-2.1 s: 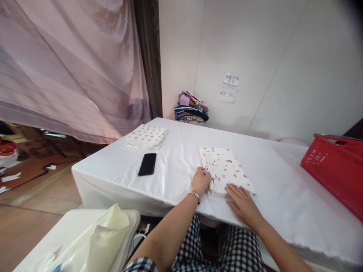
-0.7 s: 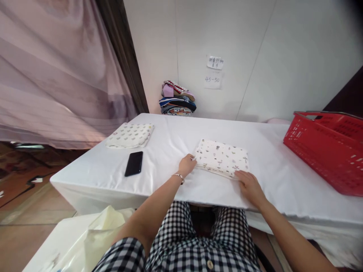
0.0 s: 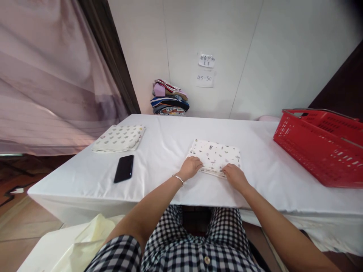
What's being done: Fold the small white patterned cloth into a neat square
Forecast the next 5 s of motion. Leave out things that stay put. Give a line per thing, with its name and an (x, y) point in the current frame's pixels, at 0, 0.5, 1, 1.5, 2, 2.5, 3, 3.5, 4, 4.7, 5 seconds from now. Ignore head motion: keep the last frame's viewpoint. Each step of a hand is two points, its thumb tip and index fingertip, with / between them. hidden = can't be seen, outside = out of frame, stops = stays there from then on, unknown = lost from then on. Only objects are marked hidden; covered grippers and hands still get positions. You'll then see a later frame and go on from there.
left hand: (202, 165)/(203, 168) (198, 166)/(198, 170) (207, 168)/(207, 160) (201, 163)/(202, 158) (197, 159)/(197, 153) (198, 156)/(195, 149) unknown
right hand: (225, 170)/(223, 173) (227, 176)/(222, 175) (226, 177)/(222, 176) (207, 175)/(208, 162) (218, 173)/(218, 165) (225, 161)/(228, 155) (218, 152)/(222, 147) (217, 165)/(217, 159) (233, 172)/(233, 166) (203, 177)/(198, 174) (200, 180)/(194, 174)

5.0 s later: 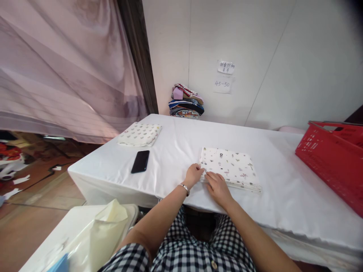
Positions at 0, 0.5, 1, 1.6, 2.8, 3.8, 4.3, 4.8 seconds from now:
left hand: (202, 170)/(200, 172) (205, 163)/(201, 165) (202, 161)/(201, 165) (205, 158)/(203, 155) (211, 165)/(209, 157) unknown
right hand: (209, 183)/(204, 176) (215, 185)/(211, 176) (216, 185)/(211, 176) (215, 185)/(211, 175) (232, 162)/(235, 157) (233, 158)/(236, 153) (244, 174)/(246, 167) (247, 172)/(250, 163)

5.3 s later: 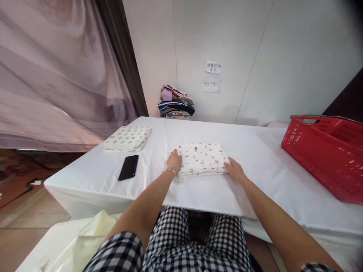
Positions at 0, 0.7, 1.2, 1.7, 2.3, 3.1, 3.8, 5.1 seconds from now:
left hand: (180, 157)/(177, 152) (197, 170)/(197, 170) (196, 168)/(196, 172) (197, 170)/(196, 173) (196, 173)/(195, 175) (198, 179)/(200, 173) (196, 167)/(193, 159) (191, 155)/(185, 149)
right hand: (226, 164)/(227, 158) (215, 168)/(212, 169) (216, 167)/(214, 170) (215, 169)/(214, 173) (217, 171)/(213, 172) (205, 179)/(200, 170) (221, 172)/(219, 168) (209, 152)/(212, 145)

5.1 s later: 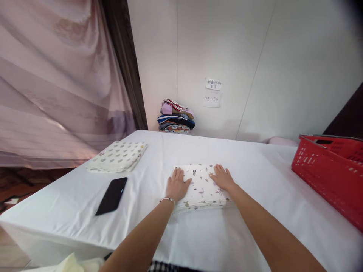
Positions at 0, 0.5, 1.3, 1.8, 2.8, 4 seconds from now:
left hand: (190, 179)/(183, 170) (188, 172)/(181, 165) (186, 173)/(180, 166) (186, 173)/(180, 166) (190, 208)/(190, 194) (202, 205)/(200, 206)
right hand: (210, 174)/(214, 166) (211, 175)/(215, 167) (208, 173)/(212, 165) (210, 186)/(213, 177) (235, 194)/(236, 184) (226, 203)/(222, 204)

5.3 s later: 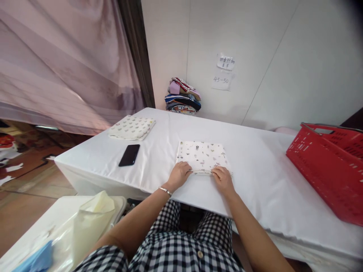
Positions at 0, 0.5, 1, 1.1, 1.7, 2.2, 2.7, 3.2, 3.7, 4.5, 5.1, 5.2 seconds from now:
left hand: (191, 171)/(192, 172) (187, 169)/(185, 172) (179, 162)/(177, 164) (179, 162)/(177, 164) (181, 153)/(179, 156) (180, 151)/(179, 153) (178, 152)/(178, 151) (187, 154)/(185, 147) (187, 154)/(185, 148) (187, 154)/(187, 148) (188, 170)/(190, 165) (189, 171)/(190, 166)
right hand: (214, 173)/(210, 172) (213, 174)/(210, 172) (213, 173)/(210, 171) (213, 174)/(210, 172) (213, 173)/(210, 170) (213, 172)/(210, 170) (213, 170)/(210, 171) (205, 174)/(202, 167) (198, 152)/(200, 146) (226, 164)/(226, 160) (222, 177)/(218, 173) (222, 178)/(219, 173)

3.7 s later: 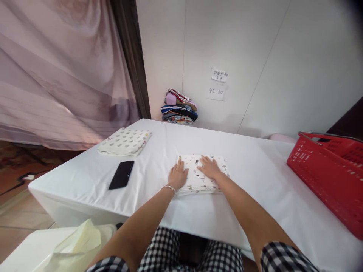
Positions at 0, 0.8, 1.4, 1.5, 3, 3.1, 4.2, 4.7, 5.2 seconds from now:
left hand: (187, 169)/(184, 162) (188, 169)/(186, 163) (189, 189)/(191, 182) (190, 190)/(192, 184) (193, 194)/(194, 192) (193, 194)/(193, 192) (195, 195)/(201, 193) (195, 195)/(200, 193) (193, 195)/(196, 195)
right hand: (199, 166)/(200, 159) (229, 179)/(229, 173) (228, 196)/(223, 190) (228, 196)/(223, 190) (209, 196)/(206, 192) (209, 196)/(206, 193) (240, 191)/(239, 199) (235, 187)/(239, 193) (232, 189)/(238, 196)

